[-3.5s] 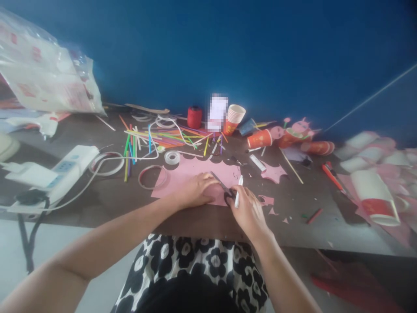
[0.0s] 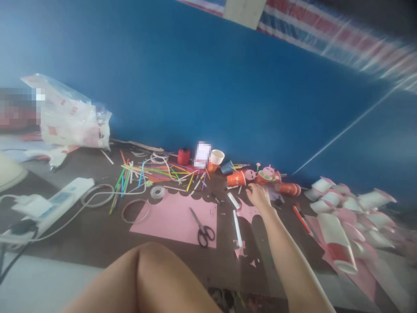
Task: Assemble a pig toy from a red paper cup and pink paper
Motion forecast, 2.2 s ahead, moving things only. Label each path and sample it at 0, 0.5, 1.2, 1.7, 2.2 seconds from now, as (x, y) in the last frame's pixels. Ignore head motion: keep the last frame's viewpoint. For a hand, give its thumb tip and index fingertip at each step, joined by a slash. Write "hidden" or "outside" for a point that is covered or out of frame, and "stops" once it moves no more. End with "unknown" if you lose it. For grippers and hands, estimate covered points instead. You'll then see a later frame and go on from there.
red paper cup with pink pig face: (238, 178) (237, 179) (201, 190) (177, 205) (181, 206)
right hand: (248, 190)/(249, 186) (243, 184)/(243, 183) (212, 196)/(206, 194) (188, 214)/(181, 211) (193, 212)/(191, 206)

